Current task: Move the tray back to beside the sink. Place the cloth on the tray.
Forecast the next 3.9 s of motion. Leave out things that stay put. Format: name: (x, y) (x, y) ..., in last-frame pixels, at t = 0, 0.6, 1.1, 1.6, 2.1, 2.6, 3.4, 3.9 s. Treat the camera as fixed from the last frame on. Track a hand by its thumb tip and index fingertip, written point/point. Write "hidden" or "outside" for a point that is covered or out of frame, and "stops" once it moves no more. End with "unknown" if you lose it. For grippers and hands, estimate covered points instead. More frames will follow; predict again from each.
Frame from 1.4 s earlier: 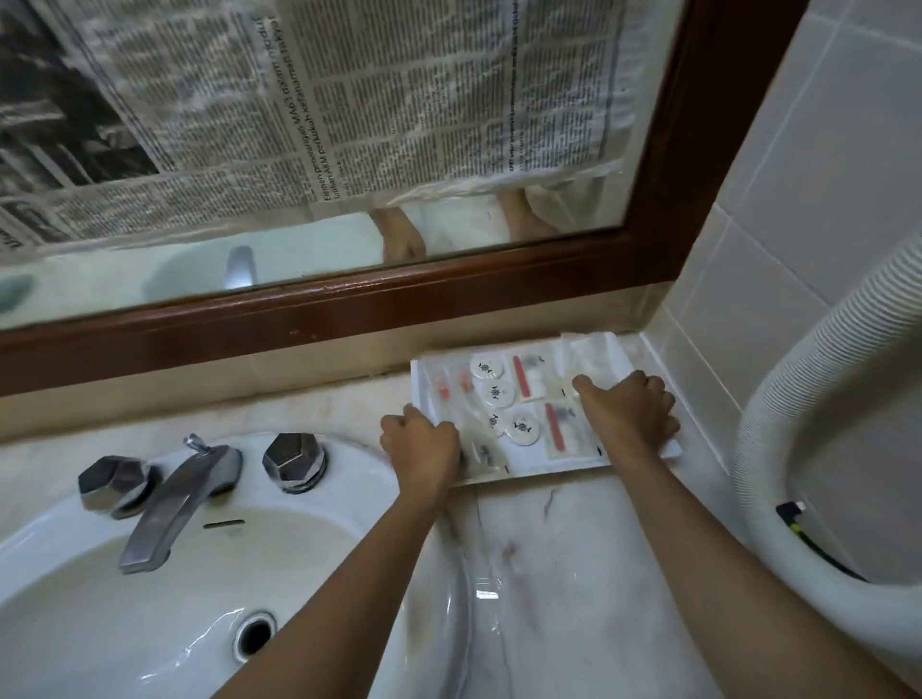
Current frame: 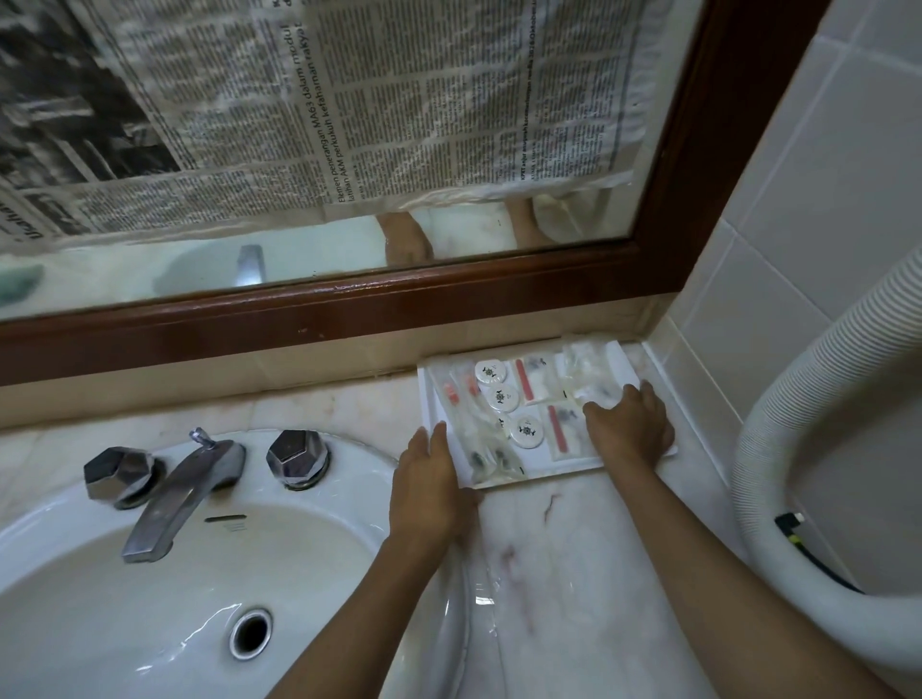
left hand: (478, 490)/(440, 418) (449, 506)/(433, 461) (266, 648)/(273, 635) outside outside outside outside outside
right hand: (592, 405)/(629, 385) (575, 436)/(585, 411) (423, 559)/(418, 531) outside outside outside outside outside

